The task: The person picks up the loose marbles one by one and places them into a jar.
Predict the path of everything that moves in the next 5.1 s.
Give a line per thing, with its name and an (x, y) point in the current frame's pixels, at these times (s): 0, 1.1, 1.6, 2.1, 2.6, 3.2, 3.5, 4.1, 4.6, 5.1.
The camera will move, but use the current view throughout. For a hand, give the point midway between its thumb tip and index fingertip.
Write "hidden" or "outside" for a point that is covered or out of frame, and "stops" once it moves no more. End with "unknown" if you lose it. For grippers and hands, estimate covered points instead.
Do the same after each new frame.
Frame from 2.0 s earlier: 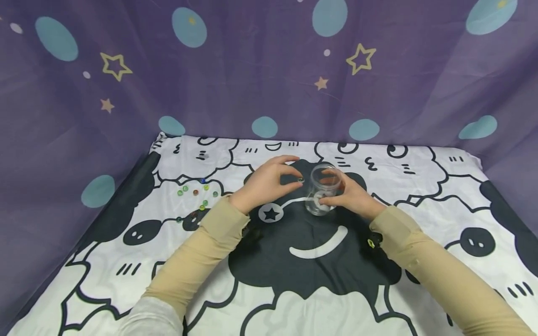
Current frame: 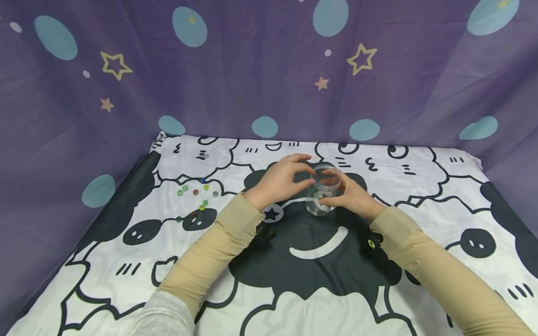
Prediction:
left hand: (308, 180) (281, 195) (264, 195) (239, 187) (221, 187) (208, 189) (207, 192) (210, 195) stops

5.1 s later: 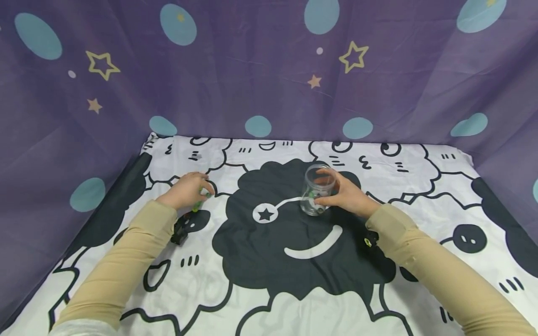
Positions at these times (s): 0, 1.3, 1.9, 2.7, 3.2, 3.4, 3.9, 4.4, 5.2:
clear teal glass marble: (208, 195) (209, 194) (212, 192) (228, 193) (242, 193) (248, 194) (260, 189) (273, 188) (296, 182)
left hand: (203, 198) (202, 194) (205, 193) (222, 196) (236, 197) (243, 196) (256, 193) (268, 193) (292, 184)

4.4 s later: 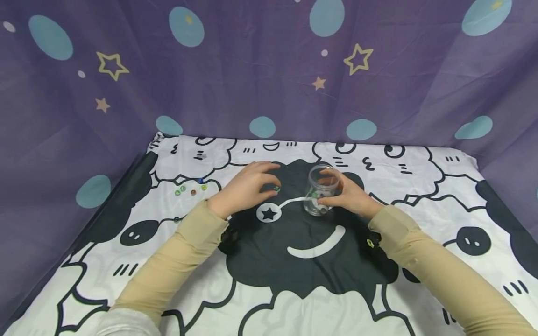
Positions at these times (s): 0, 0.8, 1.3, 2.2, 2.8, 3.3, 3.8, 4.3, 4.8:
clear teal glass marble: (277, 188) (300, 181) (310, 176) hidden hidden hidden hidden hidden hidden
left hand: (272, 192) (296, 183) (306, 178) (309, 178) (304, 178) (294, 184) (280, 192) (271, 198) (264, 201)

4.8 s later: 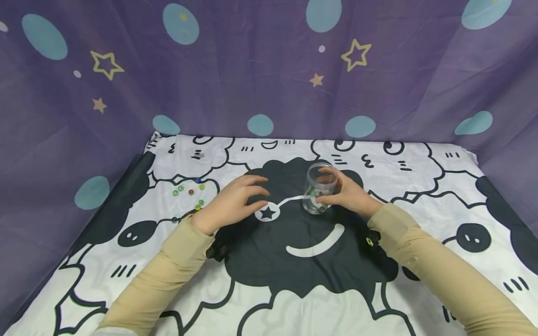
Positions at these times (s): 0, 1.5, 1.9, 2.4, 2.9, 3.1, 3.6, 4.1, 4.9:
left hand: (262, 201) (225, 199) (211, 198) (200, 200) (194, 203) stops

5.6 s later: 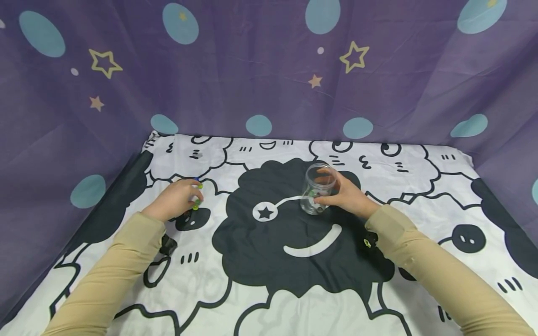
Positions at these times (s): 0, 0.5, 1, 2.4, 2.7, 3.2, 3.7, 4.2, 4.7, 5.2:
green glass marble: (198, 202) (198, 202) (196, 200) (210, 192) (217, 191) (231, 188) (251, 184) (269, 180) (289, 176) (305, 172)
left hand: (192, 203) (191, 204) (188, 201) (203, 195) (210, 193) (226, 191) (246, 188) (265, 183) (284, 179) (300, 174)

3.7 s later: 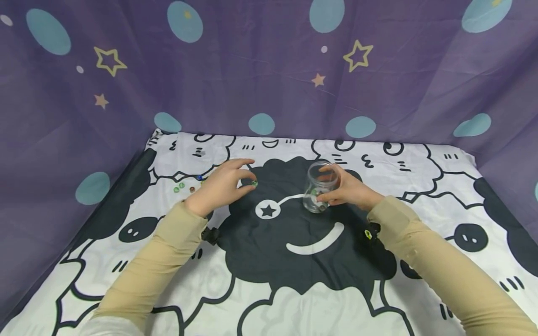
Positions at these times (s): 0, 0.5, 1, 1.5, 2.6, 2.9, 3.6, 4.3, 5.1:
green glass marble: (255, 182) (273, 178) (292, 174) (308, 170) hidden hidden hidden hidden hidden
left hand: (249, 186) (268, 181) (287, 178) (303, 173) (301, 175) (294, 180) (285, 189) (277, 199) (267, 206)

